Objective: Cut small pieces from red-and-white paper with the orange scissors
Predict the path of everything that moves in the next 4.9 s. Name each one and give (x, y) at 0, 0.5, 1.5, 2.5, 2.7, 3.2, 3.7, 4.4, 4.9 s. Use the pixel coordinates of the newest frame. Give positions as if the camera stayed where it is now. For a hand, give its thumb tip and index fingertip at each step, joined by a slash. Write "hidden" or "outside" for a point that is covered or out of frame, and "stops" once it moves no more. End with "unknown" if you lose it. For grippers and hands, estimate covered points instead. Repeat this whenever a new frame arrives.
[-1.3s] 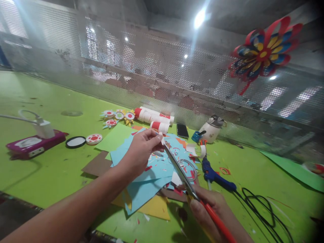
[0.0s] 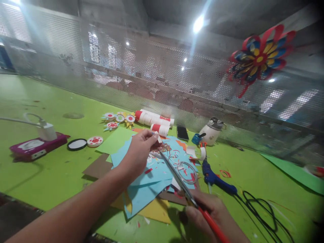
scissors with orange and yellow handles: (191, 198) (193, 192) (192, 192) (191, 192) (191, 192) (192, 193) (191, 193) (193, 195) (193, 195)
left hand: (161, 135)/(158, 139) (164, 136)/(163, 142) (165, 137)/(164, 142) (164, 137)/(162, 141) (164, 137)/(162, 141) (164, 137)/(162, 141) (163, 136)/(162, 141) (164, 137)/(164, 144) (165, 138)/(164, 145)
right hand: (186, 209)/(173, 202) (190, 198)/(176, 189) (188, 200)/(176, 191) (186, 199)/(176, 190) (186, 201)/(176, 191) (185, 202)/(177, 197) (185, 198)/(175, 188) (192, 202)/(177, 201) (191, 203)/(178, 202)

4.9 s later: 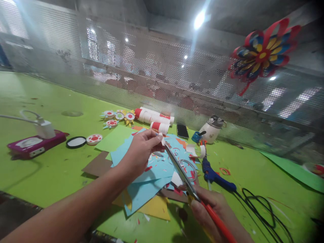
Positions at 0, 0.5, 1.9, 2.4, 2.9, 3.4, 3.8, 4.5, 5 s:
left hand: (164, 136)/(164, 143) (166, 136)/(164, 142) (166, 136)/(163, 142) (166, 137)/(163, 142) (161, 132)/(158, 136) (163, 133)/(160, 139) stops
right hand: (191, 201)/(178, 199) (190, 201)/(177, 197) (189, 202)/(177, 197) (187, 199)/(176, 195) (182, 204)/(175, 194) (185, 196)/(177, 187) (184, 198)/(175, 190) (187, 197)/(175, 192) (191, 192)/(179, 193)

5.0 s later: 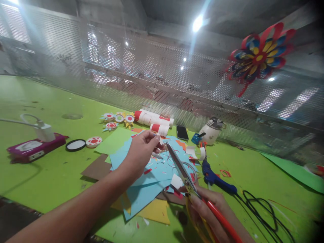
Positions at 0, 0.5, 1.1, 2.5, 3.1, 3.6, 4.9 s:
scissors with orange and yellow handles: (193, 190) (190, 191) (193, 188) (195, 190) (194, 189) (205, 179) (192, 179)
small red-and-white paper piece: (161, 140) (161, 140) (162, 141) (168, 143) (173, 151) (178, 158) (184, 146)
left hand: (162, 136)/(160, 142) (162, 136)/(159, 142) (163, 136)/(161, 143) (168, 140)/(165, 145) (174, 147)/(170, 150) (178, 154)/(174, 156) (185, 145)/(178, 147)
right hand: (191, 195)/(179, 196) (189, 196)/(176, 195) (189, 192)/(178, 191) (192, 194)/(179, 191) (191, 192)/(181, 193) (201, 181)/(190, 182) (196, 181)/(179, 179)

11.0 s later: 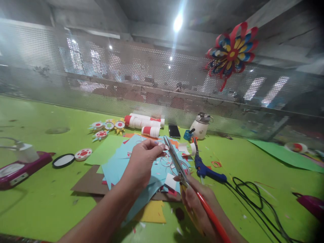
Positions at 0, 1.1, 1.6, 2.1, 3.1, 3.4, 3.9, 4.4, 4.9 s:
scissors with orange and yellow handles: hidden (187, 177) (189, 189) (188, 195) stops
small red-and-white paper piece: (166, 147) (166, 147) (156, 143) (155, 148) (155, 150) stops
left hand: (166, 144)/(162, 148) (167, 148)/(162, 151) (157, 140)/(152, 143) (158, 146)/(152, 146) stops

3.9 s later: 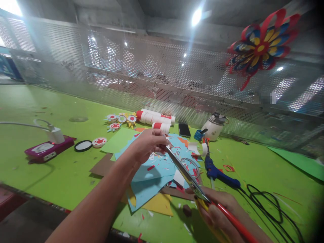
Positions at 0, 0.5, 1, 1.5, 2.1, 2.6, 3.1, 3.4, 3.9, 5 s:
scissors with orange and yellow handles: (200, 193) (200, 193) (200, 193) (200, 194) (201, 195) (201, 189) (194, 185) (194, 185) (193, 186) (194, 188)
small red-and-white paper piece: (169, 144) (168, 144) (169, 145) (168, 144) (168, 145) (167, 135) (167, 133) (168, 135) (170, 135) (170, 137)
left hand: (171, 143)/(166, 143) (171, 142)/(165, 142) (172, 142)/(166, 142) (171, 143)/(166, 142) (171, 143)/(166, 143) (169, 131)/(163, 134) (170, 130)/(165, 135) (170, 131)/(166, 136) stops

